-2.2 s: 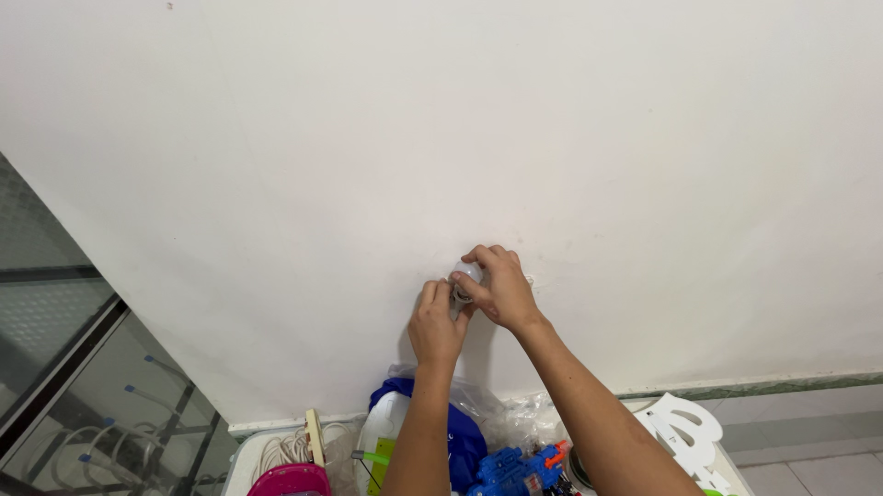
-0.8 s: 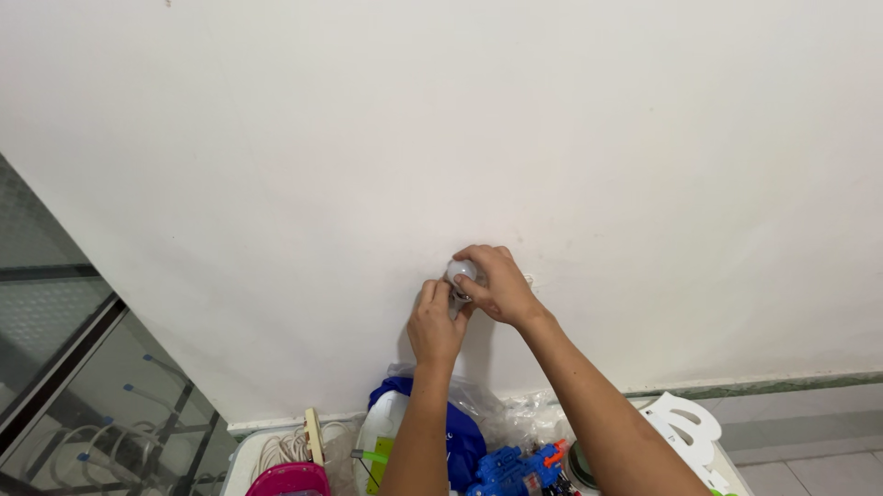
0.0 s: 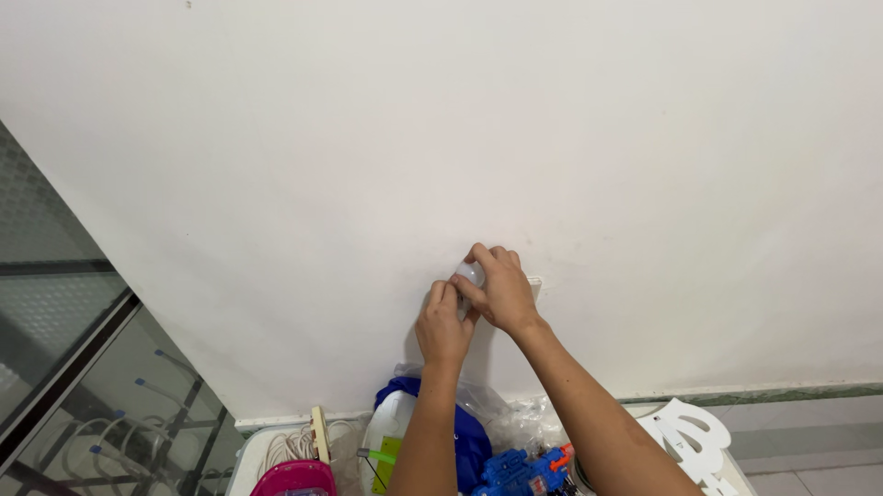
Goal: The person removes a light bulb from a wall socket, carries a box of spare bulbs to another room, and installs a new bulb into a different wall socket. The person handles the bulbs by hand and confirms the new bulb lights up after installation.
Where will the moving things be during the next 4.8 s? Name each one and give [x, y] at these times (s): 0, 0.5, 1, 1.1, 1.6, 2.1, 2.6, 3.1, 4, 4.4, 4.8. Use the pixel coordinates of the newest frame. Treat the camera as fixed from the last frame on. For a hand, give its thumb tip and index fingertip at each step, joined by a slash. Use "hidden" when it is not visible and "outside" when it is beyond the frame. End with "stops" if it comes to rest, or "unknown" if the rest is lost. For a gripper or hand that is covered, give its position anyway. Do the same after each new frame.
white LED light bulb: [470, 277] [478, 277] [476, 278] [476, 278] [479, 274] [497, 273] [546, 322] [599, 429] outside outside outside
left hand: [478, 306]/[459, 290] [483, 304]/[456, 281] [476, 306]/[455, 281] [476, 306]/[456, 282] [482, 307]/[457, 283] [486, 313]/[459, 287] [533, 381]/[485, 338] [574, 444]/[569, 434] outside outside outside
right hand: [453, 280]/[470, 268] [475, 281]/[477, 263] [458, 283]/[477, 263] [462, 282]/[475, 265] [484, 280]/[482, 255] [501, 278]/[499, 251] [550, 328]/[549, 300] [612, 429]/[607, 408] outside outside outside

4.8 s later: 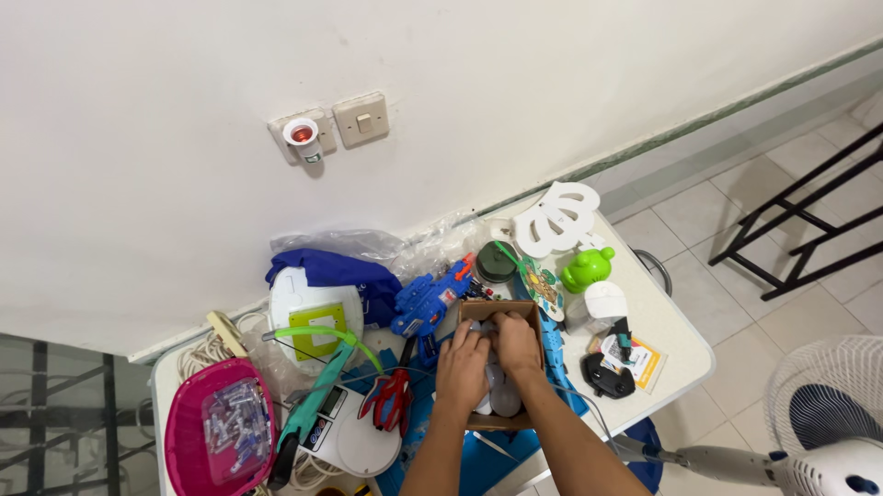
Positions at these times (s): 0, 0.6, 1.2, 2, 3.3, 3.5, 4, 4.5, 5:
white LED light bulb: hidden hidden hidden hidden [509, 261] [508, 248] [483, 230] [466, 222] [451, 226]
left hand: [476, 363]/[487, 346] [484, 366]/[495, 356] [493, 386]/[478, 366] [481, 380]/[477, 363] [505, 283]/[503, 267] [502, 273]/[499, 260] [473, 255]/[472, 244] [458, 249]/[455, 238] [442, 251]/[444, 242]
right hand: [493, 335]/[492, 319] [516, 332]/[507, 324] [514, 379]/[511, 369] [508, 371]/[502, 365] [518, 236]/[510, 262] [519, 224]/[510, 253] [494, 211]/[480, 219] [464, 210]/[460, 202] [456, 208]/[449, 209]

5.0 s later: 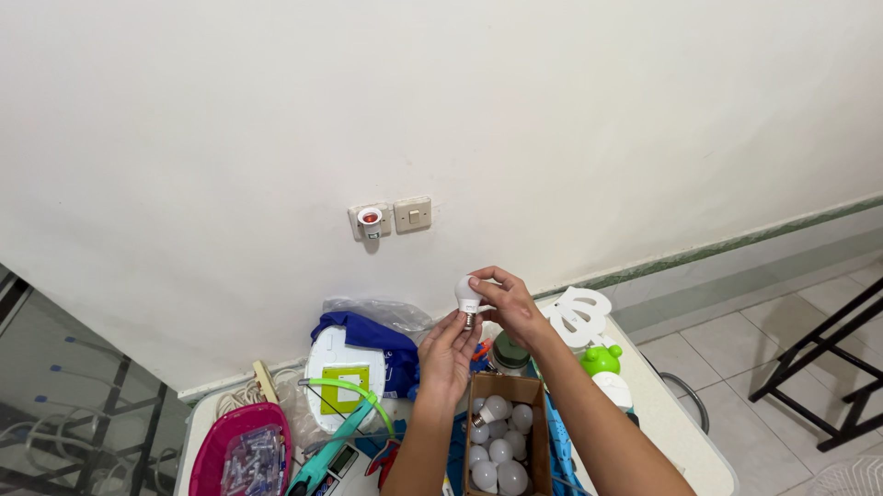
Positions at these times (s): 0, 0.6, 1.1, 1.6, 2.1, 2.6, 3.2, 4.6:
white LED light bulb: [469, 296] [456, 296] [454, 298] [477, 302] [523, 306] [520, 311] [450, 288] [375, 203]
left hand: [460, 316]/[463, 312] [444, 317]/[447, 314] [443, 317]/[449, 313] [469, 316]/[468, 307] [512, 316]/[511, 311] [508, 317]/[507, 309] [435, 300]/[436, 290] [382, 228]/[366, 226]
right hand: [473, 280]/[469, 282] [467, 277]/[449, 280] [455, 279]/[445, 279] [465, 296]/[471, 289] [535, 289]/[517, 293] [537, 300]/[522, 291] [457, 281]/[449, 269] [378, 204]/[376, 186]

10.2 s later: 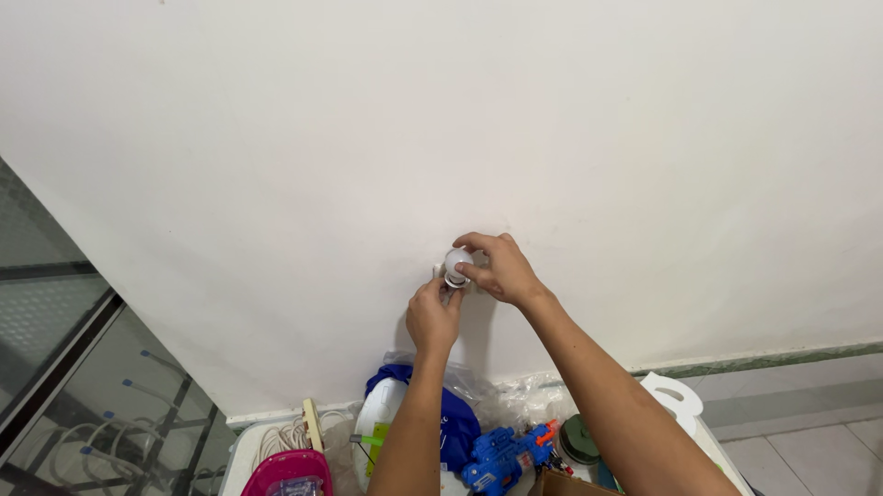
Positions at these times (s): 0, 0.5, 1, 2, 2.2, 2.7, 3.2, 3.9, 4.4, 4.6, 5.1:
left hand: [462, 290]/[449, 286] [462, 290]/[449, 286] [461, 289]/[442, 270] [468, 285]/[449, 279] stops

